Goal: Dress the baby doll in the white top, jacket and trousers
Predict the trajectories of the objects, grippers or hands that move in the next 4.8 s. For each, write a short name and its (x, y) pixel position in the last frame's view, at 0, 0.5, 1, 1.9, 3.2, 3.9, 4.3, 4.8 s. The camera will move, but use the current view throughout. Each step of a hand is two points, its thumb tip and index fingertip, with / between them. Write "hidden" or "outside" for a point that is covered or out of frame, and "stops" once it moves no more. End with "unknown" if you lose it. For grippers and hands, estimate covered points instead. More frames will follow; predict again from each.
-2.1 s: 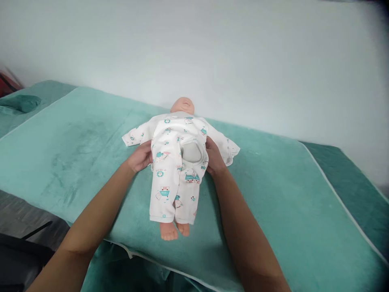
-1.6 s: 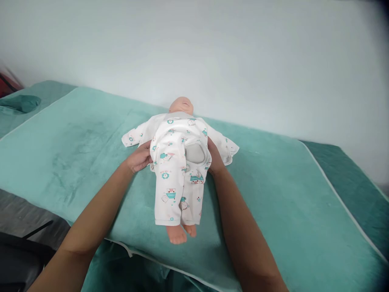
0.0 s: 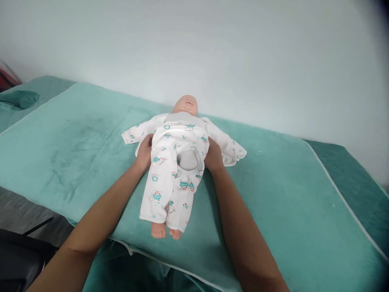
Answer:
white printed baby trousers: (175, 170) (174, 172) (173, 171) (174, 167) (166, 177) (167, 170) (164, 173) (165, 175)
left hand: (162, 144)/(161, 138) (159, 136)/(158, 135) (171, 126)/(167, 125) (156, 133)/(157, 133) (141, 154)/(140, 164) (140, 154)/(140, 164) (139, 157)/(137, 167) (138, 154)/(139, 164)
right hand: (195, 144)/(194, 142) (211, 139)/(206, 135) (195, 127)/(198, 129) (203, 145)/(203, 144) (199, 263)/(186, 256) (158, 211)/(152, 213) (153, 233)/(149, 227) (174, 249)/(160, 246)

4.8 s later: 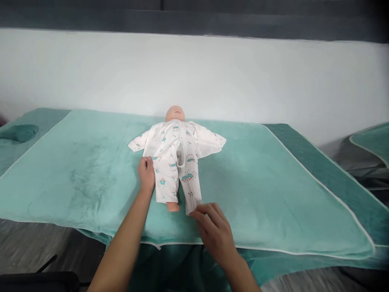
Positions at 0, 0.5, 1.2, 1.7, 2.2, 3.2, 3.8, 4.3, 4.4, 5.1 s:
white printed baby trousers: (176, 166) (177, 165) (173, 162) (175, 163) (179, 164) (180, 164) (181, 165) (183, 168) (183, 167) (182, 173)
left hand: (149, 157)/(151, 165) (149, 157)/(151, 164) (144, 157)/(147, 161) (147, 157)/(149, 163) (155, 160)/(157, 158) (163, 162)/(164, 159) (163, 162)/(162, 164) (159, 162)/(157, 171) (159, 163)/(156, 172) (148, 157)/(143, 152)
right hand: (198, 214)/(187, 214) (178, 128)/(178, 123) (167, 128)/(171, 126) (169, 117)/(168, 117) (193, 162)/(188, 161) (186, 168)/(184, 163) (186, 166)/(182, 166) (196, 173)/(196, 181) (197, 172)/(195, 180) (213, 156)/(216, 150)

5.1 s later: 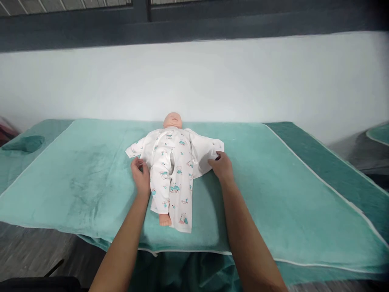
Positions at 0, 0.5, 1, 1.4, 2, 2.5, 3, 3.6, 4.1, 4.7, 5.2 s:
left hand: (144, 163)/(139, 158) (145, 164)/(143, 160) (146, 167)/(144, 161) (148, 165)/(144, 162) (137, 162)/(137, 162) (149, 173)/(146, 169) (140, 158)/(141, 159) (149, 153)/(148, 156) (176, 149)/(178, 149) (173, 126)/(175, 128) (174, 127)/(177, 126)
right hand: (210, 160)/(214, 154) (188, 165)/(181, 151) (201, 161)/(199, 167) (175, 137)/(175, 138) (181, 135)/(181, 136) (178, 132)/(181, 135) (180, 134)/(181, 134) (183, 130)/(180, 130) stops

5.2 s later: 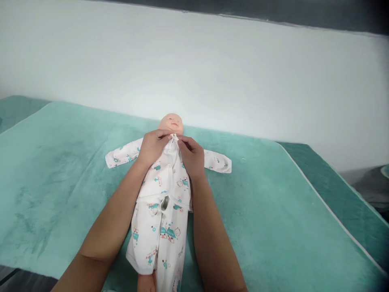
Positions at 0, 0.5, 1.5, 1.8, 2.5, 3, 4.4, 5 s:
left hand: (171, 136)/(175, 135) (171, 137)/(174, 136) (165, 143)/(170, 142) (168, 150)/(170, 154) (170, 149)/(169, 152) (171, 152)/(171, 148) (168, 174)/(163, 178) (171, 171)/(164, 170)
right hand: (180, 141)/(176, 139) (178, 142)/(173, 141) (176, 147)/(183, 154) (177, 161)/(180, 167) (174, 153)/(173, 157) (169, 156)/(172, 153) (166, 169)/(173, 174) (169, 179)/(171, 173)

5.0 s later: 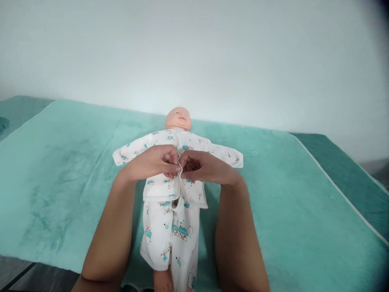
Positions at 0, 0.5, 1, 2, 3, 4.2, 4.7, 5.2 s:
left hand: (184, 168)/(176, 167) (175, 173)/(177, 169) (179, 167)/(175, 168) (174, 167)/(177, 163) (171, 164)/(173, 162) (169, 163)/(171, 175) (174, 160)/(173, 172) (173, 163)/(175, 172)
right hand: (181, 177)/(182, 170) (179, 177)/(185, 170) (179, 172)/(180, 166) (182, 174)/(183, 166) (179, 170)/(179, 163) (177, 166)/(172, 155) (178, 166)/(169, 152) (177, 169)/(170, 153)

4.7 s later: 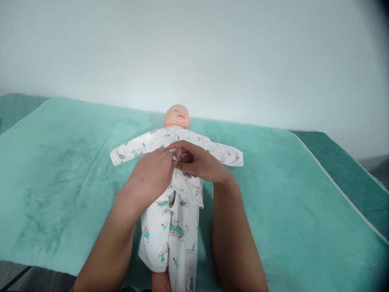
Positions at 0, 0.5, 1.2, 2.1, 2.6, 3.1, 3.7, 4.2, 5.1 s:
white printed baby jacket: (175, 163) (175, 164) (173, 164) (174, 164) (174, 164) (173, 159) (174, 161) (174, 161) (173, 175)
left hand: (172, 160)/(171, 172) (171, 163)/(173, 172) (165, 152)/(174, 152) (167, 166)/(168, 169) (153, 139)/(155, 133) (115, 157)/(115, 145) (104, 157)/(107, 143) (105, 159)/(109, 150) (147, 285)/(151, 264)
right hand: (176, 165)/(168, 152) (175, 169)/(168, 152) (178, 142)/(173, 130) (170, 172)/(165, 140) (196, 136)/(194, 130) (239, 158)/(239, 156) (249, 162)/(251, 151) (219, 175)/(220, 159) (163, 282)/(154, 274)

